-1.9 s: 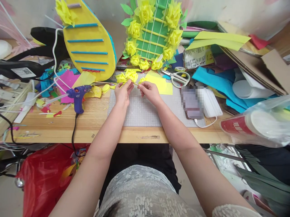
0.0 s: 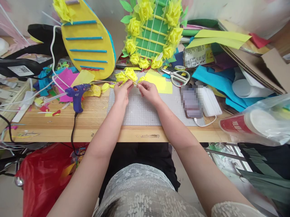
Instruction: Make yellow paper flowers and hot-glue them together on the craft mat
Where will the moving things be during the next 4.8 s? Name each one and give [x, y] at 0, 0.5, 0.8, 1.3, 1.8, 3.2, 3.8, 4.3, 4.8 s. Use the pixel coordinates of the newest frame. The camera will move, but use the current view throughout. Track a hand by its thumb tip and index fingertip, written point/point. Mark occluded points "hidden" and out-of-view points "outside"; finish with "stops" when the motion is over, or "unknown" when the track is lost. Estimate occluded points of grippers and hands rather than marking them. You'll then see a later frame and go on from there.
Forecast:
yellow paper flower: [130, 75] [130, 75] [130, 75] [130, 75] [124, 76] [142, 76] [141, 76] [146, 81] [132, 76]
thin wooden stick: [137, 84] [136, 85] [136, 85] [136, 86] [141, 79] [146, 67] [144, 66] [152, 65] [144, 75]
left hand: [131, 81]/[122, 82] [131, 81]/[122, 82] [128, 77]/[122, 82] [128, 76]/[120, 80] [119, 74]/[116, 78] [139, 81]/[136, 82] [138, 81]/[134, 82] [133, 82]/[125, 81] [132, 79]/[123, 80]
right hand: [137, 85]/[138, 89] [136, 85]/[136, 90] [137, 85]/[137, 90] [134, 86]/[136, 89] [139, 81]/[143, 85] [147, 75]/[147, 77] [145, 75]/[146, 77] [151, 71]/[151, 74] [141, 83]/[141, 83]

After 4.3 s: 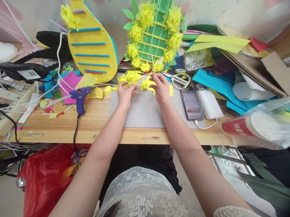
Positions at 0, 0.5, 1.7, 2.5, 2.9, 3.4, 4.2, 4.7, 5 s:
yellow paper flower: [147, 84] [134, 79] [142, 79] [140, 81] [141, 81] [140, 82] [140, 81] stops
thin wooden stick: [153, 68] [145, 78] [151, 77] [149, 79] [149, 79] [147, 80] [150, 78] [149, 79] [147, 80]
left hand: [134, 85]/[127, 83] [133, 82]/[125, 83] [137, 86]/[134, 84] [136, 87]/[137, 85] [137, 87]/[139, 84] [140, 87]/[140, 86] [138, 87]/[138, 83] [137, 86]/[137, 83] [138, 86]/[132, 82]
right hand: [152, 74]/[152, 77] [142, 85]/[142, 86] [142, 82]/[147, 86] [142, 84]/[144, 86] [143, 85]/[145, 86] [143, 86]/[144, 87] [141, 83]/[145, 86] stops

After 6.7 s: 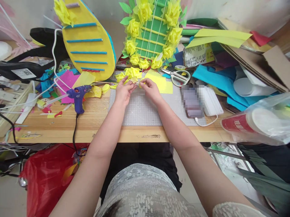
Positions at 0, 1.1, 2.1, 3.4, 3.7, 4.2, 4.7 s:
left hand: [134, 86]/[128, 75] [130, 81]/[121, 80] [131, 79]/[123, 79] [128, 79]/[119, 80] [127, 80]/[117, 80] [127, 81]/[120, 82] [127, 82]/[123, 81]
right hand: [139, 83]/[141, 85] [135, 82]/[140, 84] [138, 81]/[142, 86] [136, 85]/[139, 92] [135, 87]/[137, 93] [136, 85]/[135, 84] [138, 84]/[137, 87]

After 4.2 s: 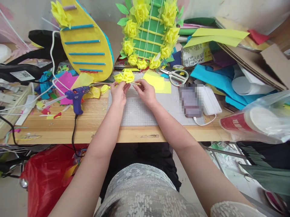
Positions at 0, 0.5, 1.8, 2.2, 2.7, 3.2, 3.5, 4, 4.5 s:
right hand: [134, 85]/[134, 84] [136, 84]/[135, 87] [135, 84]/[137, 91] [135, 83]/[134, 86] [135, 83]/[135, 87] [132, 85]/[133, 90] [132, 85]/[132, 88] [132, 85]/[134, 88] [136, 79]/[138, 84]

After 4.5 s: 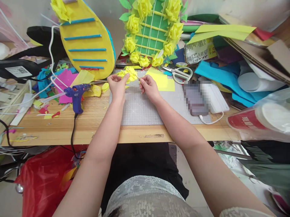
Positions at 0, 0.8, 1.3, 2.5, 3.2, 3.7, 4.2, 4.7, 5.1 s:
yellow paper flower: [130, 75] [128, 76] [126, 78] [131, 83] [132, 75] [133, 76] stops
thin wooden stick: [138, 78] [135, 80] [135, 81] [161, 76] hidden hidden hidden hidden hidden
left hand: [129, 73]/[117, 76] [128, 72]/[120, 74] [131, 73]/[122, 75] [131, 81]/[128, 78] [135, 80]/[125, 69] [138, 79]/[129, 69] [139, 79]/[130, 70] stops
right hand: [139, 76]/[141, 82] [135, 83]/[139, 84] [135, 82]/[137, 84] [167, 77]/[170, 78] [138, 80]/[140, 78] [136, 83]/[138, 79] stops

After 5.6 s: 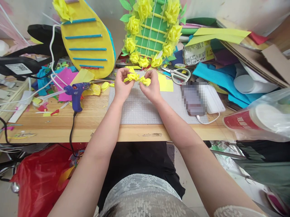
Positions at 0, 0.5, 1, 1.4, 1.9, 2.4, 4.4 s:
yellow paper flower: [133, 77] [132, 76] [140, 87] [140, 107] [145, 104] [134, 89] [130, 88]
left hand: [138, 79]/[130, 71] [135, 77]/[127, 67] [139, 85]/[136, 69] [137, 81]/[133, 72] [145, 113]/[147, 98] [137, 98]/[139, 79] [108, 86]/[107, 84]
right hand: [137, 81]/[142, 77] [139, 80]/[144, 71] [145, 75]/[146, 70] [145, 76]/[148, 69] [164, 69]/[167, 67] [141, 87]/[139, 77] [165, 69]/[165, 64]

